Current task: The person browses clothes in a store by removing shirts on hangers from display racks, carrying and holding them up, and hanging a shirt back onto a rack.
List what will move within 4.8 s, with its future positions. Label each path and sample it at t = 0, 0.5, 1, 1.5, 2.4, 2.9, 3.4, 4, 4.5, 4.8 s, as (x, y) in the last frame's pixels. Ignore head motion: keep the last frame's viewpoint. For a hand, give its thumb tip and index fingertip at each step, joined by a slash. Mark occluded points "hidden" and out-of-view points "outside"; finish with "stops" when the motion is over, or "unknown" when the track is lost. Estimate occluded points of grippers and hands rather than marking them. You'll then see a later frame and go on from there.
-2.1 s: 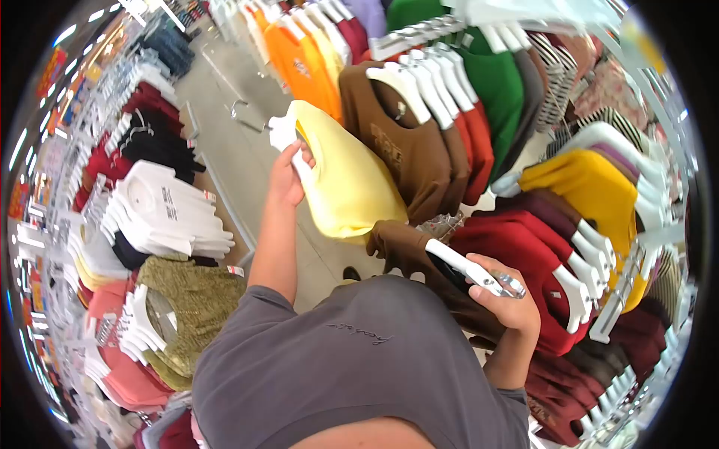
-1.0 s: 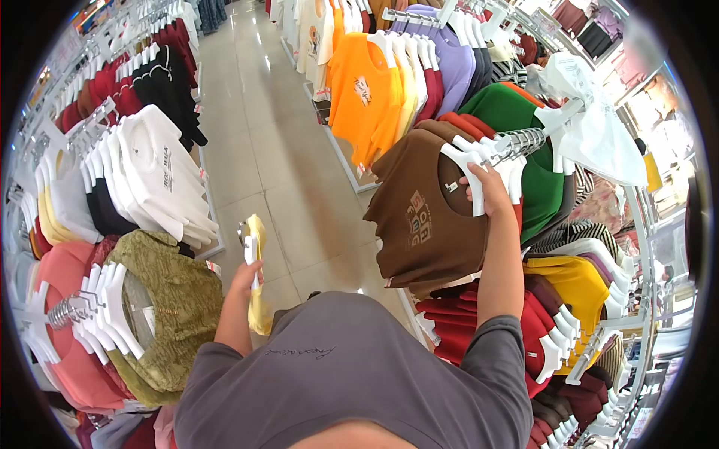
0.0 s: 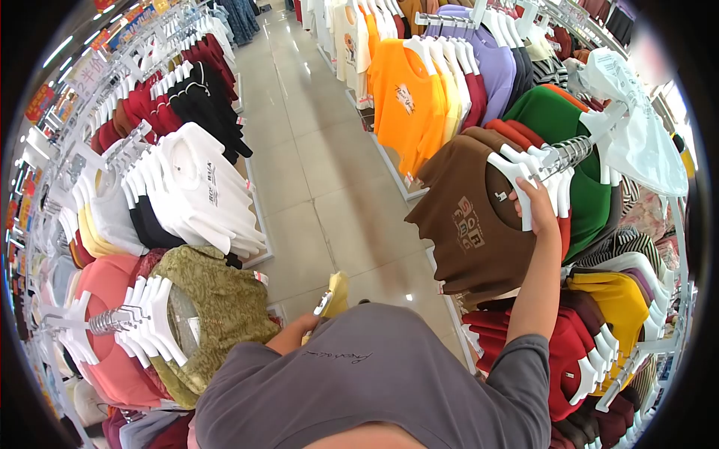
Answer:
brown printed T-shirt on hanger: (474, 221) (472, 209) (473, 196) (478, 188) (467, 190) stops
yellow printed T-shirt on hanger: (335, 295) (337, 288) (337, 256) (367, 194) (359, 161) (331, 118) (320, 96) (374, 78) (419, 91) (422, 93)
orange printed T-shirt on hanger: (404, 99) (404, 99) (404, 99) (404, 99) (404, 99) (404, 97) (408, 102) (406, 201) (399, 256) (401, 246)
left hand: (329, 320)/(323, 319) (325, 320)/(319, 322) (325, 278)/(318, 281) (350, 221)/(345, 221) (339, 157)/(333, 160) (320, 108)/(317, 114) (322, 75)/(329, 80) (378, 41)/(394, 44) (418, 49)/(430, 49) (424, 53)/(437, 52)
right hand: (519, 179)/(516, 179) (519, 175)/(515, 177) (519, 177)/(515, 177) (521, 174)/(518, 175) (472, 85)/(477, 79) (419, 69)/(438, 61) (420, 65)/(426, 69) (422, 171)/(430, 179) (410, 238)/(416, 248) (410, 233)/(416, 242)

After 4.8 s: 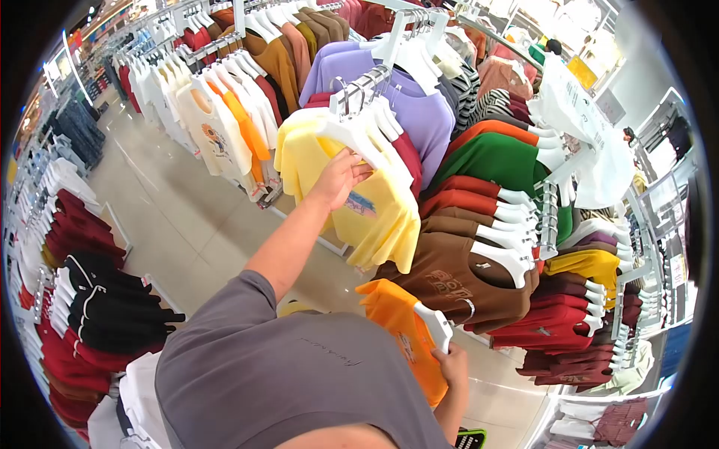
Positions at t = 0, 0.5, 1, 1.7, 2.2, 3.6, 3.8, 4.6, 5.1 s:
yellow printed T-shirt on hanger: (357, 196) (344, 199) (341, 194) (323, 184) stops
orange printed T-shirt on hanger: (407, 340) (389, 323) (370, 318) (374, 333) (341, 307) (223, 236) (219, 218) (212, 167) (174, 141)
cream sunflower T-shirt on hanger: (216, 137) (216, 137) (216, 137) (216, 137) (216, 137) (216, 137) (216, 137) (215, 121) (176, 128)
left hand: (358, 157)/(368, 145) (363, 165)/(363, 156) (363, 182)/(354, 167) (321, 227)/(321, 202) (263, 323)/(258, 324) (203, 311)/(205, 316) (172, 261)/(178, 265) (199, 85)/(210, 84) (143, 102)/(152, 96)
right hand: (434, 352)/(439, 351) (414, 347)/(421, 343) (405, 362)/(411, 362) (399, 358)/(405, 356) (370, 337)/(377, 334) (227, 223)/(235, 220) (226, 204)/(232, 203) (223, 159)/(229, 159) (191, 131)/(197, 127)

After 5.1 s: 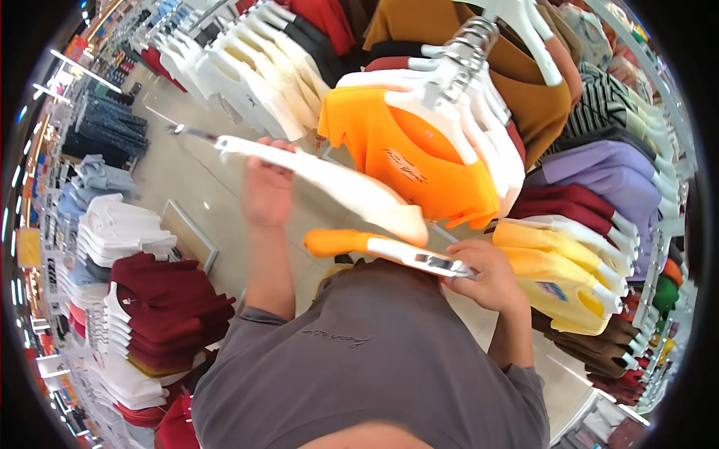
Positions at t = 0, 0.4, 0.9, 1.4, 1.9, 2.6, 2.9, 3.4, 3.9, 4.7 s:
orange printed T-shirt on hanger: (365, 244) (398, 216) (409, 180) (400, 178) stops
cream sunflower T-shirt on hanger: (331, 185) (212, 217) (196, 233) (215, 220) (199, 215) (214, 222) (215, 220) (208, 220) stops
left hand: (247, 163)/(267, 141) (170, 220)/(174, 206) (167, 222)/(167, 212) (160, 216)/(167, 203) (165, 216)/(168, 205) (166, 217)/(171, 205) stops
right hand: (454, 280)/(455, 262) (452, 213)/(455, 197) (449, 171)/(464, 181) unknown

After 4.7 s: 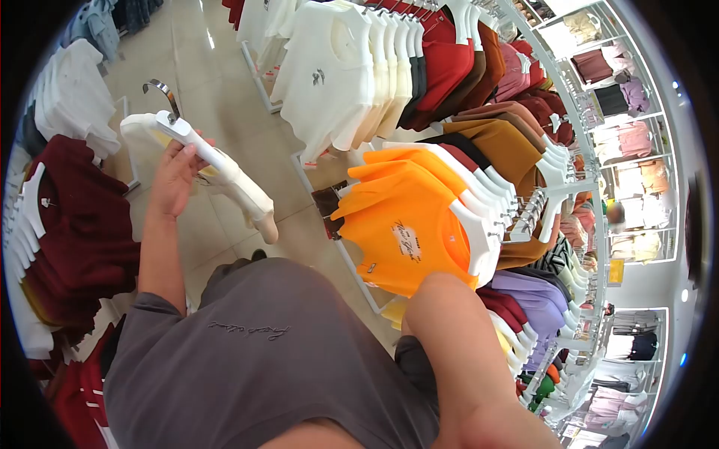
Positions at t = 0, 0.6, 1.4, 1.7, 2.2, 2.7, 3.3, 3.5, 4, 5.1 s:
cream sunflower T-shirt on hanger: (210, 171) (205, 179) (247, 157) (266, 161) (293, 170) (256, 186) (172, 200) (162, 194) (149, 157) (213, 68)
left hand: (188, 146)/(199, 133) (187, 154)/(194, 142) (240, 137)/(243, 125) (269, 145)/(273, 132) (303, 156)/(308, 145) (231, 164)/(248, 147) (139, 176)/(152, 157) (129, 169)/(145, 152) (124, 141)/(140, 127) (200, 37)/(211, 35)

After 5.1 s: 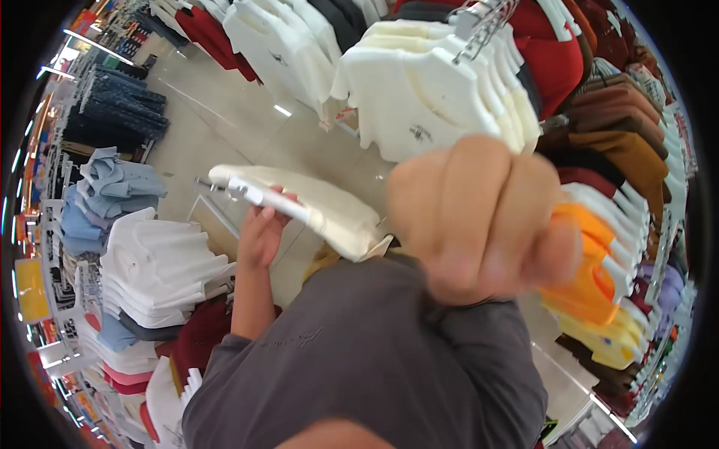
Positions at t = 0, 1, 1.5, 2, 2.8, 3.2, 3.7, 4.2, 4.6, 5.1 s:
cream sunflower T-shirt on hanger: (309, 211) (217, 195) (306, 190) (436, 155) (432, 140) (410, 95) stops
white T-shirt with small dark lettering on hanger: (418, 118) (437, 138) (465, 230) (455, 288) (454, 301) (454, 288) (451, 273) (421, 232) (375, 200) (318, 152)
left hand: (269, 208)/(276, 187) (223, 176)/(235, 158) (296, 158)/(319, 141) (446, 88)/(461, 83) (433, 122)/(430, 113) (393, 182)/(398, 155) (308, 252)/(305, 256) (294, 244)/(295, 244) (281, 258)/(282, 262) (274, 261)/(277, 265)
right hand: (579, 233)/(509, 274) (485, 117)/(504, 113) (490, 266)/(499, 253) (467, 312)/(473, 308) (446, 334)/(449, 333) (448, 327)/(452, 326) (449, 319)/(455, 318) (425, 277)/(438, 275) (364, 211)/(378, 205) (298, 142)/(311, 140)

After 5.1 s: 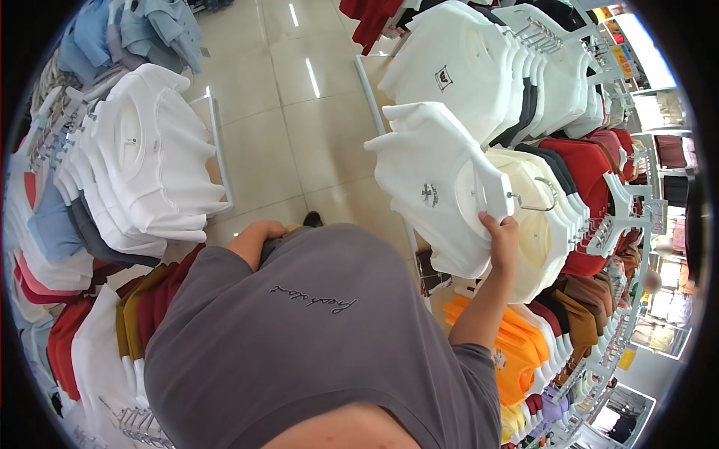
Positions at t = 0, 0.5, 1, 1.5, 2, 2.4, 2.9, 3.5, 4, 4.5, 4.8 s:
white T-shirt with small dark lettering on hanger: (433, 193) (429, 189) (428, 191) (440, 162) (426, 123) (432, 129) (419, 109) (459, 59) (457, 67) (449, 63) (449, 63)
white T-shirt with square logo on hanger: (446, 76) (446, 76) (446, 76) (446, 76) (446, 76) (452, 80) (360, 54) (266, 45) (279, 52) (280, 40) (278, 48)
left hand: (289, 236)/(284, 239) (285, 231)/(280, 230) (283, 221)/(281, 219) (315, 137)/(318, 143) (496, 48)/(494, 54) (507, 50)/(503, 51) outside outside outside outside outside/(280, 1)
right hand: (483, 215)/(482, 214) (491, 205)/(489, 205) (492, 210)/(490, 209) (490, 166)/(487, 163) (486, 155)/(485, 154) (494, 158)/(489, 158) (484, 132)/(480, 133) (510, 54)/(508, 62) (497, 56)/(494, 67) (539, 42)/(541, 46) (538, 38)/(536, 41)

